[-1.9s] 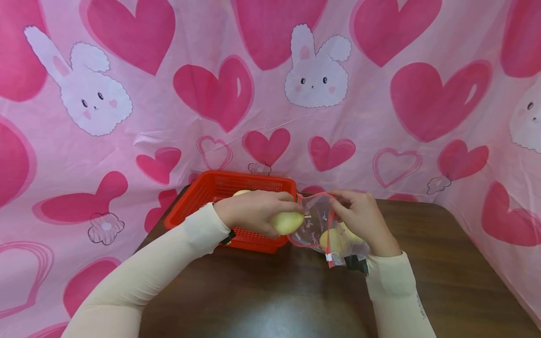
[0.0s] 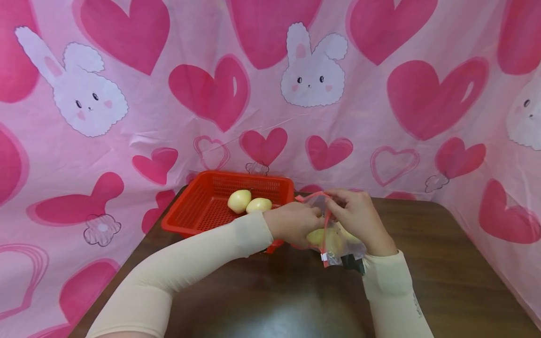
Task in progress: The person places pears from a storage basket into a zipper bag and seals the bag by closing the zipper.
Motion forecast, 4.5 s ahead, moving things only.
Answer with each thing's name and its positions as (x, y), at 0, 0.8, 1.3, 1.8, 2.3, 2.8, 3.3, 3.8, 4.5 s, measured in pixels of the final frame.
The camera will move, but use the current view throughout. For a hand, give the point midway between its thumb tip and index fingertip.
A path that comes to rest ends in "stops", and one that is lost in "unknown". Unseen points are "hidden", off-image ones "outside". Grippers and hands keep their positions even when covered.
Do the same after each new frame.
left hand: (321, 241) (319, 241) (319, 239) (323, 239) (318, 240) (316, 238) (313, 234) (311, 237) unknown

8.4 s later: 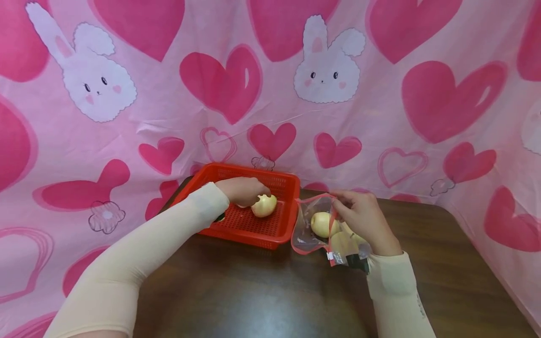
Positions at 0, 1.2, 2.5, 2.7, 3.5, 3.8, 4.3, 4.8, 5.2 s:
left hand: (266, 204) (272, 201) (276, 206) (276, 207) (276, 212) (276, 214) (275, 214) (274, 211) (275, 207)

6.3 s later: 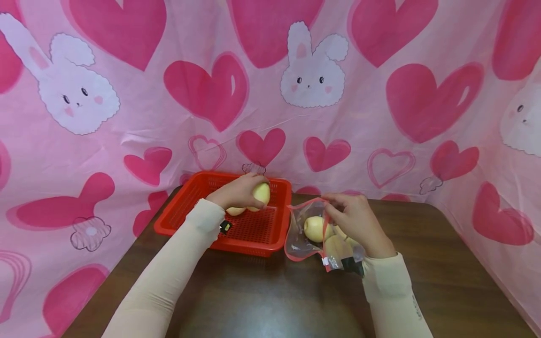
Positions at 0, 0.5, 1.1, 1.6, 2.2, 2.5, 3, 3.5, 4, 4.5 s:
yellow pear: (258, 194) (258, 188) (256, 189) (253, 184) (252, 182) (251, 185) (251, 190) (254, 193) (254, 195) (258, 200)
left hand: (267, 198) (267, 188) (264, 187) (262, 183) (259, 181) (260, 186) (261, 191) (264, 195) (264, 197) (268, 203)

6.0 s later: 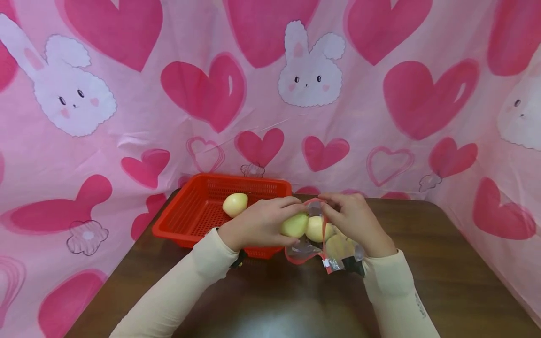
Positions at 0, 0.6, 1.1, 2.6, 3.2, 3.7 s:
yellow pear: (294, 224) (306, 228) (317, 226) (316, 238) (312, 239) (310, 241)
left hand: (304, 228) (315, 235) (325, 228) (332, 247) (326, 248) (320, 246)
right hand: (320, 203) (324, 202) (327, 199) stops

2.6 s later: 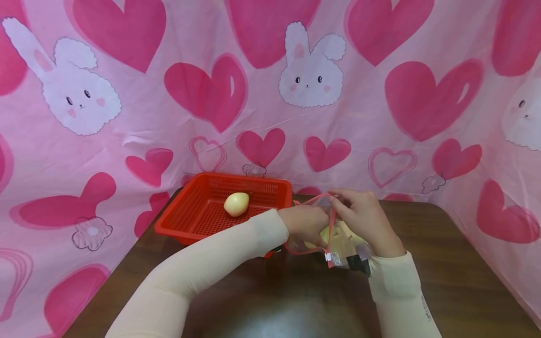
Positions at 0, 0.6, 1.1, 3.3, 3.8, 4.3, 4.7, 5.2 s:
left hand: (330, 247) (324, 248) (319, 246) unknown

